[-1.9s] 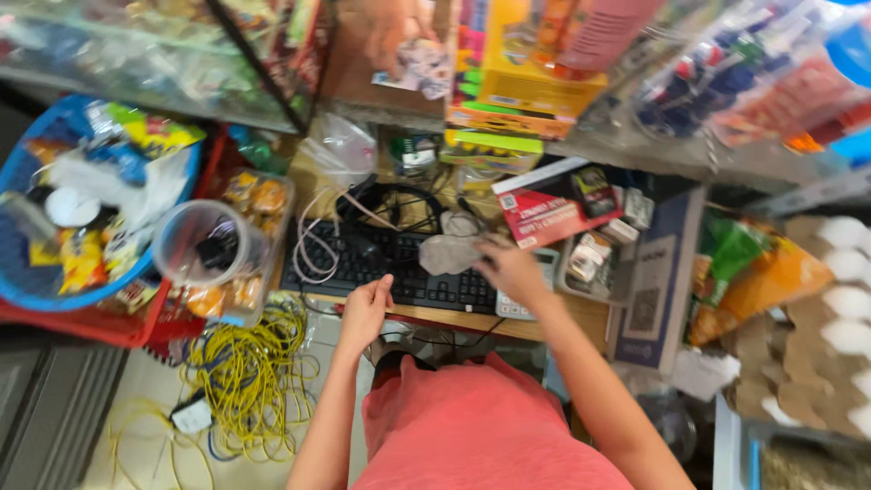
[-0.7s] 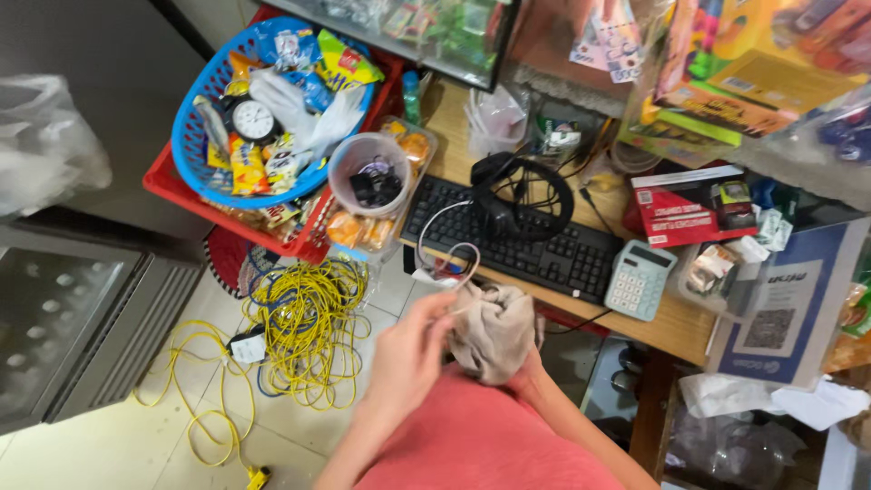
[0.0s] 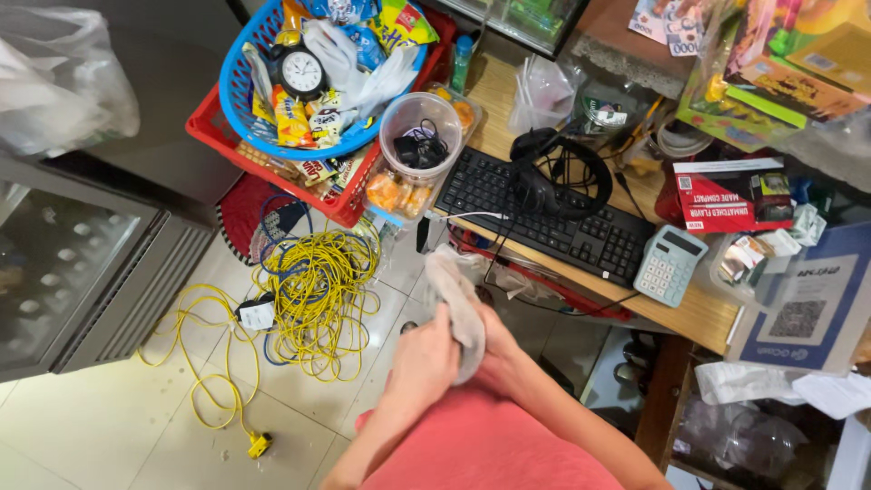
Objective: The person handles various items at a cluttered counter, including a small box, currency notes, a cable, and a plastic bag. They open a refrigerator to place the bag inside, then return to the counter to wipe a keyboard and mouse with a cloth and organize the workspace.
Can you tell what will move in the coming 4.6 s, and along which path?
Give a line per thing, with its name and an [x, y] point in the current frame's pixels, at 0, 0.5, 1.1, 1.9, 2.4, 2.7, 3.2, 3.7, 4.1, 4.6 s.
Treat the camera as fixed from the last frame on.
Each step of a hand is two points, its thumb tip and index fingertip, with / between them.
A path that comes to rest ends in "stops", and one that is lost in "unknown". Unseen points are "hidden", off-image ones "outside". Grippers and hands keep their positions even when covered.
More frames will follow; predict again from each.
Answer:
pale pink charging cable: [452, 238] [433, 319] [387, 326] [414, 306] [400, 317] [347, 303] [315, 323] [309, 286] [362, 312] [318, 292]
grey wiping cloth: [457, 310] [461, 288] [503, 286] [443, 331] [442, 320] [454, 290] [529, 286] [494, 276] [416, 309] [436, 289]
left hand: [454, 331]/[449, 313] [411, 365]/[403, 358] [279, 377]/[244, 380] [407, 313]/[402, 307] [373, 306]/[353, 298] [259, 308]/[220, 317] [255, 312]/[246, 310] [405, 326]/[409, 318] [379, 317]/[335, 338] [210, 292]/[151, 350]
right hand: [464, 297]/[449, 295] [471, 264]/[451, 260] [495, 274]/[495, 273] [428, 342]/[421, 307] [440, 342]/[426, 312] [456, 314]/[450, 283] [559, 254]/[536, 249] [547, 272]/[484, 232] [408, 341]/[404, 318] [440, 314]/[433, 297]

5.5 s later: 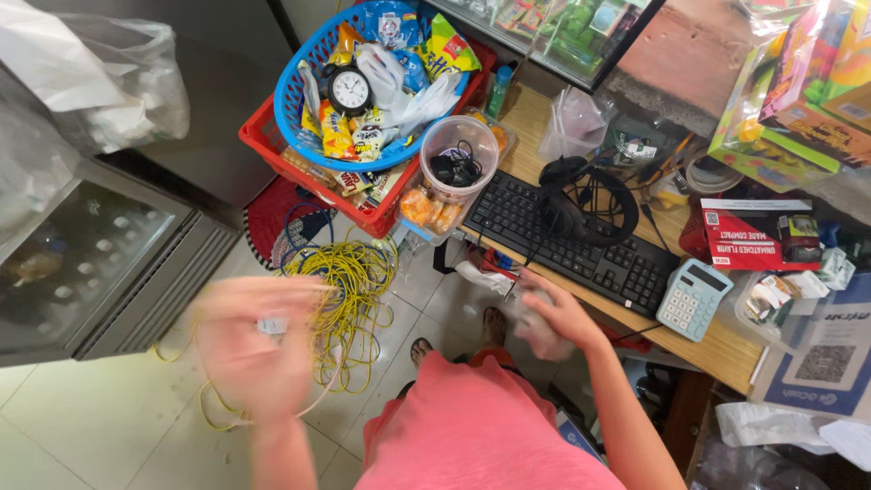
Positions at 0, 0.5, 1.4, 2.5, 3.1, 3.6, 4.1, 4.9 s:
pale pink charging cable: [331, 374] [445, 287] [327, 284] [347, 282] [425, 281] [407, 268] [465, 235] [463, 269]
grey wiping cloth: [539, 327] [487, 323] [548, 300] [644, 240] stops
left hand: [311, 295]/[269, 305] [437, 283]/[439, 270] unknown
right hand: [524, 302]/[522, 271] [465, 320]/[478, 309] [545, 304]/[543, 288] [507, 299]/[513, 296] [477, 265]/[487, 287] [432, 264]/[421, 284] [543, 176]/[528, 173] [487, 272]/[482, 291]

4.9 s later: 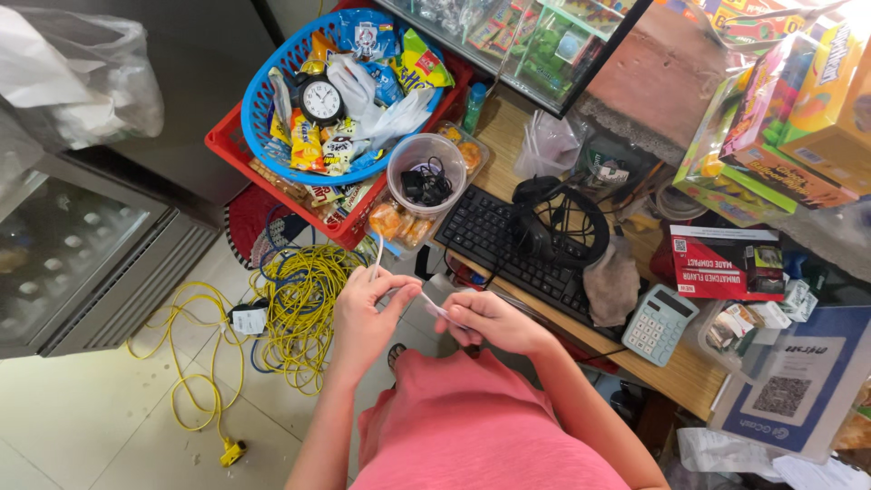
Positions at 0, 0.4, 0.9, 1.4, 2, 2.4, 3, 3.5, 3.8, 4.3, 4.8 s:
pale pink charging cable: [429, 302] [452, 272] [482, 238] [480, 257] [462, 305] [461, 296] [555, 237] [503, 269] [483, 294] [482, 300] [570, 242]
left hand: [417, 292]/[415, 285] [381, 308]/[374, 304] [363, 297]/[365, 289] [460, 326]/[460, 319] [439, 275]/[445, 259] [445, 289]/[454, 283] [407, 305]/[415, 294] [482, 319]/[487, 312] [464, 273]/[470, 267] [458, 281]/[468, 272] [428, 306]/[436, 296]
right hand: [454, 305]/[448, 323] [540, 242]/[534, 260] [577, 208]/[577, 204] [518, 241]/[499, 246] [500, 285]/[493, 305] [501, 289]/[490, 307] [618, 228]/[617, 222] [516, 261]/[500, 268] [496, 291]/[484, 304] [522, 282]/[507, 298] [625, 232]/[616, 231]

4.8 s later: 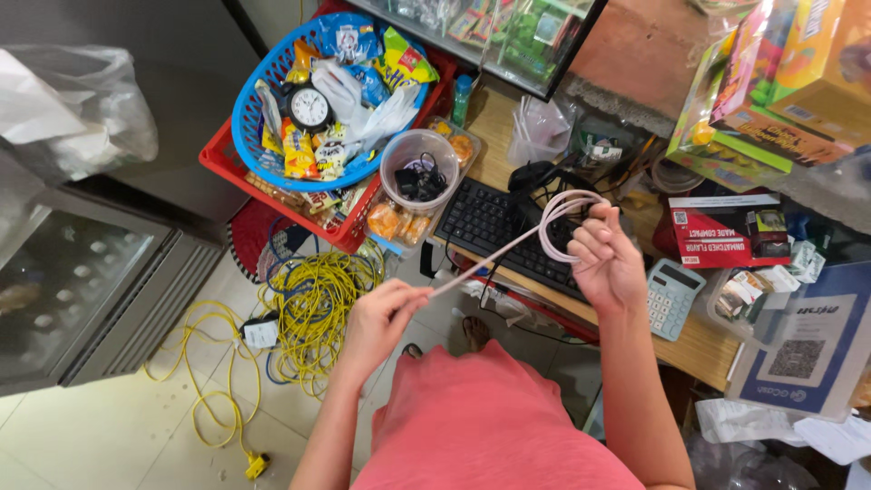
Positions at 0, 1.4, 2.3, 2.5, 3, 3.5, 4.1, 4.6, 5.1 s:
pale pink charging cable: [558, 226] [476, 298] [484, 257] [480, 268] [478, 294] [491, 245] [510, 241] [479, 259] [462, 254]
left hand: [422, 302]/[430, 291] [431, 271]/[437, 259] [484, 347]/[489, 330] [478, 322]/[479, 300] [484, 296]/[436, 245] [460, 291]/[470, 289] [421, 352]/[435, 324] [424, 356]/[420, 330] [475, 323]/[487, 307]
right hand: [614, 211]/[604, 211] [519, 271]/[510, 294] [528, 241]/[509, 254] [526, 255]/[510, 272] [525, 285]/[521, 305] [539, 242]/[532, 262] [559, 220]/[545, 242] [524, 238]/[509, 258] [516, 244]/[500, 265]

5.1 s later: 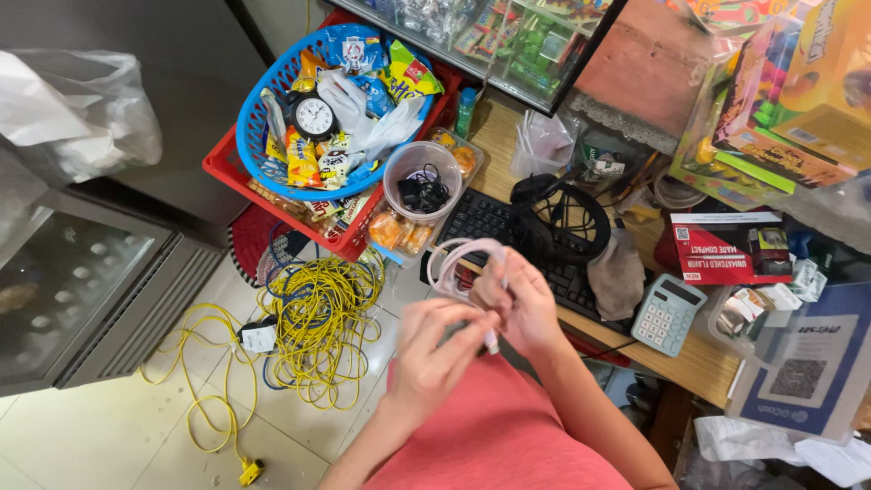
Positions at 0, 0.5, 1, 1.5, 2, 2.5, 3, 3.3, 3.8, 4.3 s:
pale pink charging cable: [465, 267] [454, 283] [442, 290] [479, 264] [488, 266] [449, 283] [435, 304] [446, 294] [435, 291] [430, 294]
left hand: [477, 337]/[490, 321] [460, 312]/[449, 297] [434, 299]/[443, 291] [432, 306]/[433, 287] [443, 347]/[454, 342] [437, 300]/[430, 307] [427, 302]/[417, 304] [449, 321]/[442, 303] [440, 311]/[436, 272] [407, 305]/[430, 277]
right hand: [519, 257]/[502, 278] [512, 273]/[495, 293] [497, 278]/[486, 305] [529, 245]/[516, 270] [540, 246]/[522, 266] [498, 287]/[467, 282] [472, 304]/[461, 314] [489, 277]/[467, 287] [486, 291]/[472, 282] [462, 327]/[444, 300]

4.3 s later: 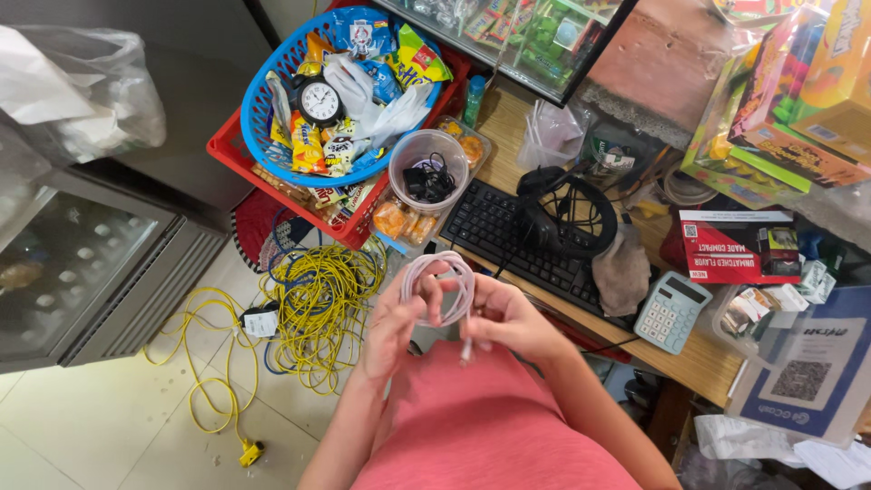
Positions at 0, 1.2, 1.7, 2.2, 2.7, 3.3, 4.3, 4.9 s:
pale pink charging cable: [438, 289] [455, 181] [425, 160] [415, 176] [422, 175] stops
grey refrigerator door: [188, 88] [188, 88] [188, 88] [188, 88] [188, 88] [188, 88] outside outside
left hand: [413, 299]/[438, 271] [421, 267]/[402, 237] [319, 264]/[315, 243] [230, 255]/[230, 234] [169, 231]/[164, 211] outside outside outside
right hand: [468, 323]/[451, 294] [479, 199]/[475, 186] [438, 172]/[444, 144] [425, 184]/[427, 168] [409, 186]/[413, 166] outside outside outside

